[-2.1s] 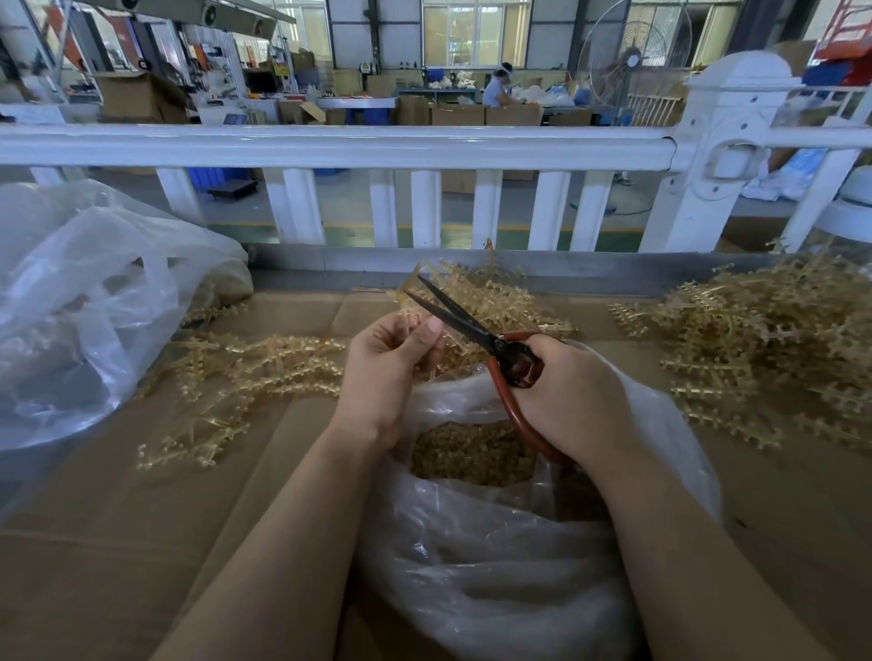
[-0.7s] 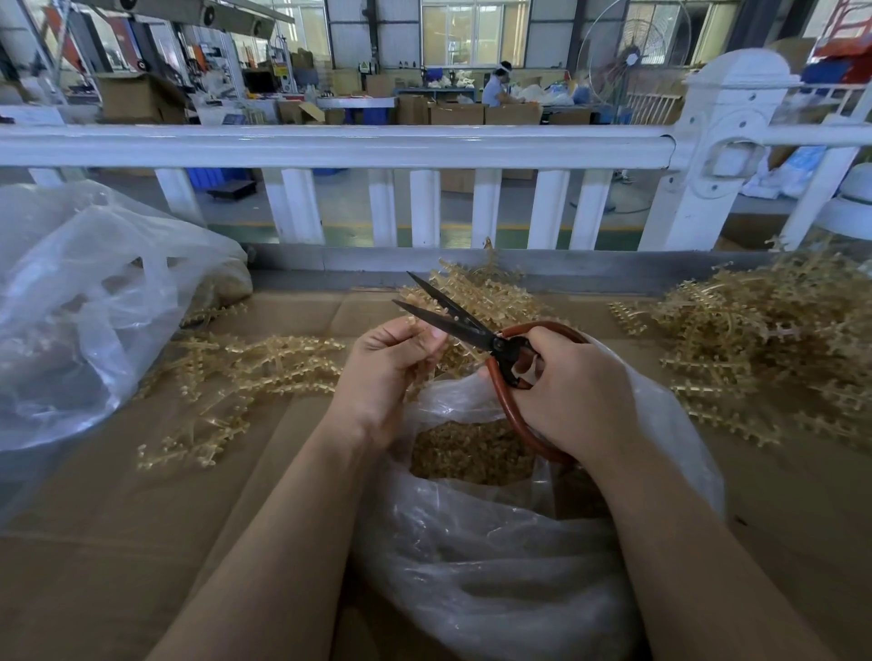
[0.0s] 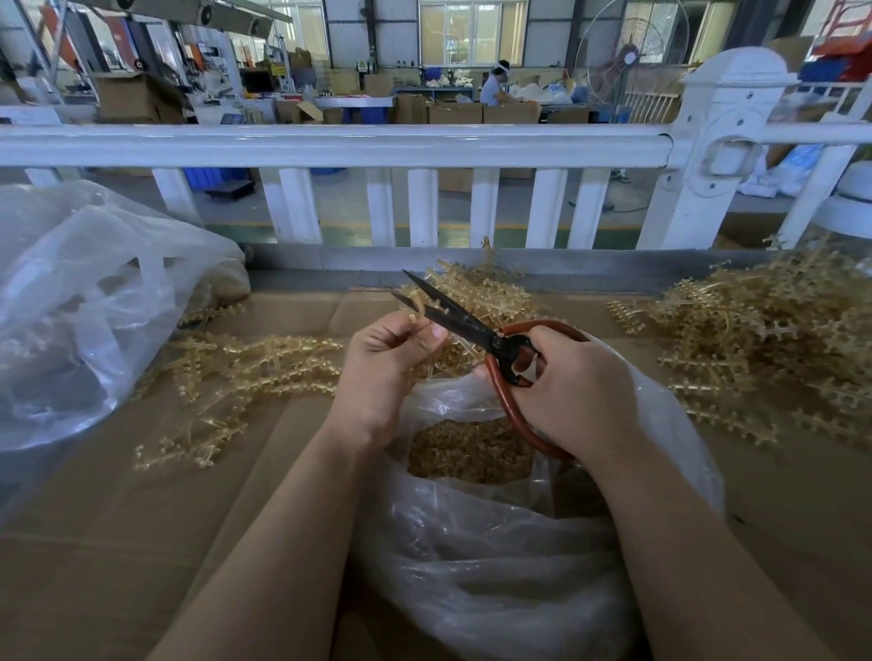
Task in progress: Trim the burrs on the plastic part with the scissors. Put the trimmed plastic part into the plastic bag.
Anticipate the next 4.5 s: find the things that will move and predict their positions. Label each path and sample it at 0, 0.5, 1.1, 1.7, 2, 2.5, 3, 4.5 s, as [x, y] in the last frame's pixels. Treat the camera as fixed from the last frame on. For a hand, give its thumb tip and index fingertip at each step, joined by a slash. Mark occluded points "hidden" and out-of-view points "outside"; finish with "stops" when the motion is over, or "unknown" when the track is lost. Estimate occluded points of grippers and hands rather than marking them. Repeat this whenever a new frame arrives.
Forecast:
red-handled scissors: [501, 346] [501, 345] [503, 345] [502, 346] [500, 346] [509, 343] [524, 330] [524, 323]
gold plastic sprig: [425, 331] [425, 324] [436, 334] [438, 332] [439, 327] [424, 318] [448, 325] [438, 313]
left hand: [447, 332]/[450, 344] [434, 325]/[438, 322] [447, 328]/[462, 324] [451, 329]/[465, 329] [450, 328]/[456, 335] [407, 314]/[413, 318] [453, 332]/[454, 331] [439, 323]/[450, 317]
right hand: [476, 364]/[511, 358] [478, 360]/[510, 354] [491, 361]/[513, 357] [489, 362]/[514, 359] [490, 362]/[512, 360] [483, 359]/[520, 361] [495, 344]/[511, 364] [488, 342]/[512, 356]

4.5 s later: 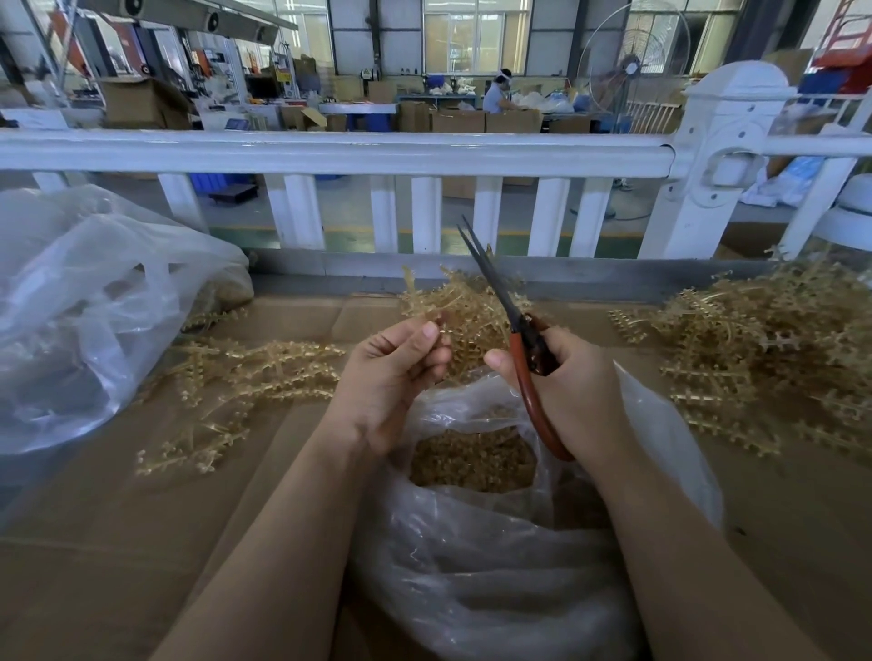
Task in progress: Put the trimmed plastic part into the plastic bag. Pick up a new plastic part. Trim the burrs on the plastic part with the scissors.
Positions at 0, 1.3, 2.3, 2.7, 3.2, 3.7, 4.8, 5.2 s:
red-handled scissors: [523, 333] [500, 356] stops
gold plastic sprig: [439, 322] [393, 312] [398, 313] [395, 313] [400, 310] [406, 310] [413, 318] [413, 316]
left hand: [439, 332]/[450, 325] [442, 336]/[441, 326] [436, 342]/[448, 343] [431, 339]/[439, 344] [440, 349]/[448, 353] [442, 346]/[450, 353] [451, 359]/[463, 357] [452, 348]/[457, 359]
right hand: [487, 351]/[511, 365] [467, 380]/[509, 373] [471, 379]/[511, 369] [466, 380]/[507, 372] [465, 380]/[513, 376] [467, 381]/[507, 375] [465, 382]/[509, 379] [469, 386]/[507, 385]

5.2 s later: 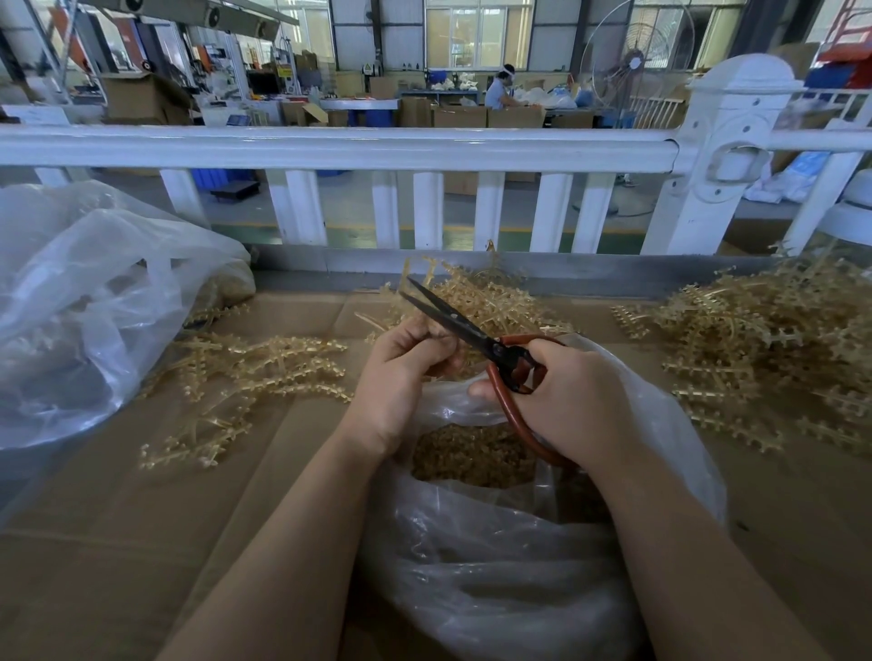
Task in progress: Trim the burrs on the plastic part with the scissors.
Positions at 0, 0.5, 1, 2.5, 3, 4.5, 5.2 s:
red-handled scissors: [500, 354] [507, 342] [513, 330] [501, 350] stops
gold plastic sprig: [414, 312] [426, 339] [450, 339] [444, 342] [445, 342] [442, 348] [451, 350]
left hand: [453, 345]/[457, 355] [487, 370]/[495, 367] [459, 335]/[461, 345] [452, 337]/[460, 339] [452, 336]/[458, 339] [442, 333]/[444, 336] [453, 339]/[461, 327]
right hand: [469, 382]/[508, 381] [471, 367]/[490, 369] [483, 354]/[496, 358] [470, 377]/[513, 372] stops

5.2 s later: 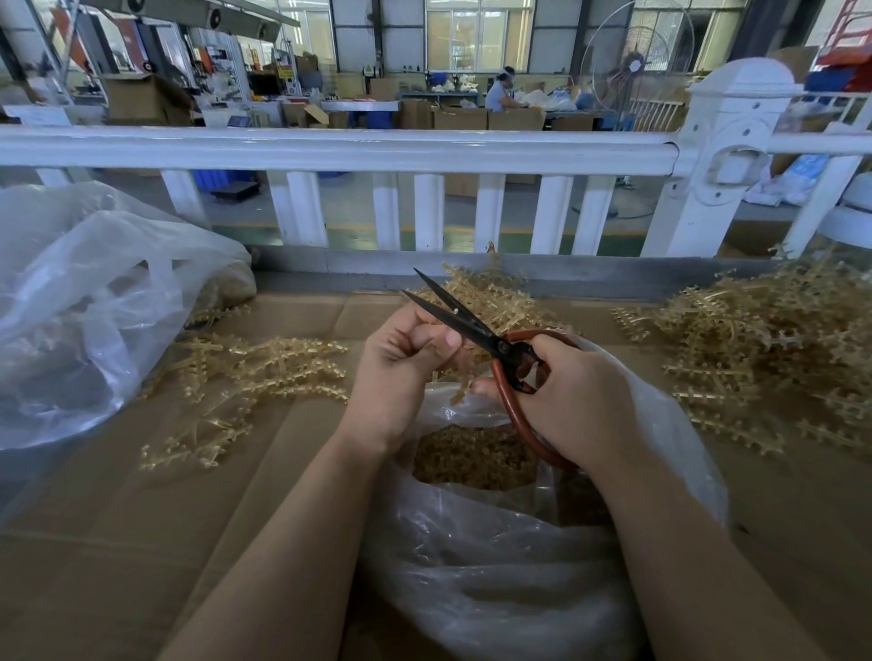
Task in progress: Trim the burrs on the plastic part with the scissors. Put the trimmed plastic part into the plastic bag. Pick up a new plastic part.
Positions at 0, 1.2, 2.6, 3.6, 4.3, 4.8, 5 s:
red-handled scissors: [507, 350] [542, 328] [533, 331] [523, 338] [535, 327] [578, 312] [559, 316]
gold plastic sprig: [452, 352] [435, 331] [260, 355] [256, 369] stops
gold plastic sprig: hidden hidden [436, 342] [436, 342] [450, 333] [484, 307] [475, 314]
left hand: [454, 341]/[462, 328] [402, 332]/[394, 322] [295, 328]/[296, 303] [465, 365]/[456, 373] [514, 383]/[502, 380] [474, 337]/[476, 344] [475, 343]/[462, 338]
right hand: [473, 372]/[513, 370] [507, 346]/[534, 363] [500, 346]/[520, 380] [494, 352]/[509, 372] [505, 355]/[509, 363] [524, 337]/[515, 344] [516, 346]/[514, 352]

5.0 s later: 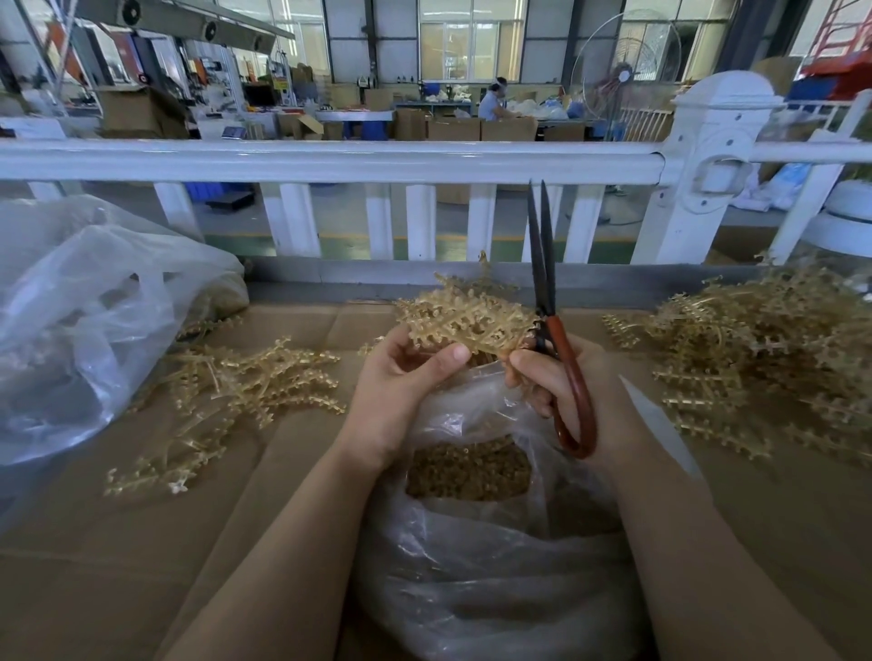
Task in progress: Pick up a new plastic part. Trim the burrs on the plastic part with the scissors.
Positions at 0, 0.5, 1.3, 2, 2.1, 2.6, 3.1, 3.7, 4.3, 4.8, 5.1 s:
red-handled scissors: [549, 324] [569, 320] [589, 313] [561, 324] [550, 325] [556, 324] [538, 329] [534, 332] [526, 335] [518, 334] [518, 334]
gold plastic sprig: [466, 324] [475, 324] [490, 319] [476, 341] [476, 344] [467, 344] [453, 358] [453, 364] [451, 366] [437, 354] [427, 348]
left hand: [466, 353]/[454, 348] [439, 345]/[440, 346] [441, 326]/[417, 295] [433, 348]/[441, 325] [442, 353]/[454, 330] [420, 322]/[430, 331] [493, 383]/[475, 396] [500, 396]/[491, 395] [496, 397]/[492, 395] [483, 373]/[482, 375] [473, 369]/[472, 362]
right hand: [507, 355]/[506, 360] [523, 345]/[525, 342] [540, 334]/[541, 331] [532, 324]/[514, 351] [516, 337]/[508, 358] [509, 350]/[512, 354] [493, 359]/[502, 359] [487, 360]/[495, 361] [486, 365]/[490, 367] [481, 365]/[486, 366] [477, 358]/[497, 361]

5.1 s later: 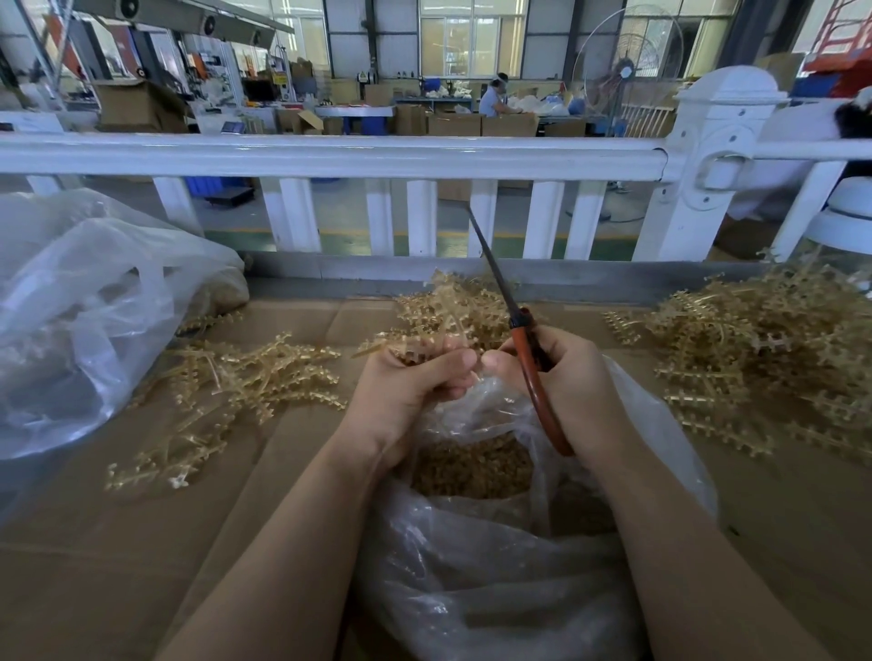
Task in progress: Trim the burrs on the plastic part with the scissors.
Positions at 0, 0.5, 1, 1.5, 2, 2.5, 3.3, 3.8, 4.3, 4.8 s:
red-handled scissors: [520, 330] [500, 359] [499, 360] [499, 359] [497, 356] [500, 356] [501, 354] [507, 342] [522, 330] [512, 334]
gold plastic sprig: [429, 343] [401, 328] [407, 329] [406, 326] [409, 332] [411, 334] [412, 333] [426, 352] [450, 352] [444, 352]
left hand: [476, 364]/[474, 357] [432, 332]/[430, 333] [447, 342]/[440, 337] [444, 338]/[443, 336] [456, 346]/[447, 342] [458, 350]/[450, 343] [455, 350]/[450, 338] [483, 371]/[474, 362] [433, 315]/[454, 325] [464, 352]/[461, 358]
right hand: [480, 353]/[499, 357] [463, 390]/[491, 363] [467, 387]/[497, 368] [466, 388]/[500, 375] [468, 380]/[502, 368] [467, 379]/[511, 379] [468, 380]/[509, 380] [475, 362]/[493, 373] [492, 367]/[496, 364] [476, 361]/[492, 359]

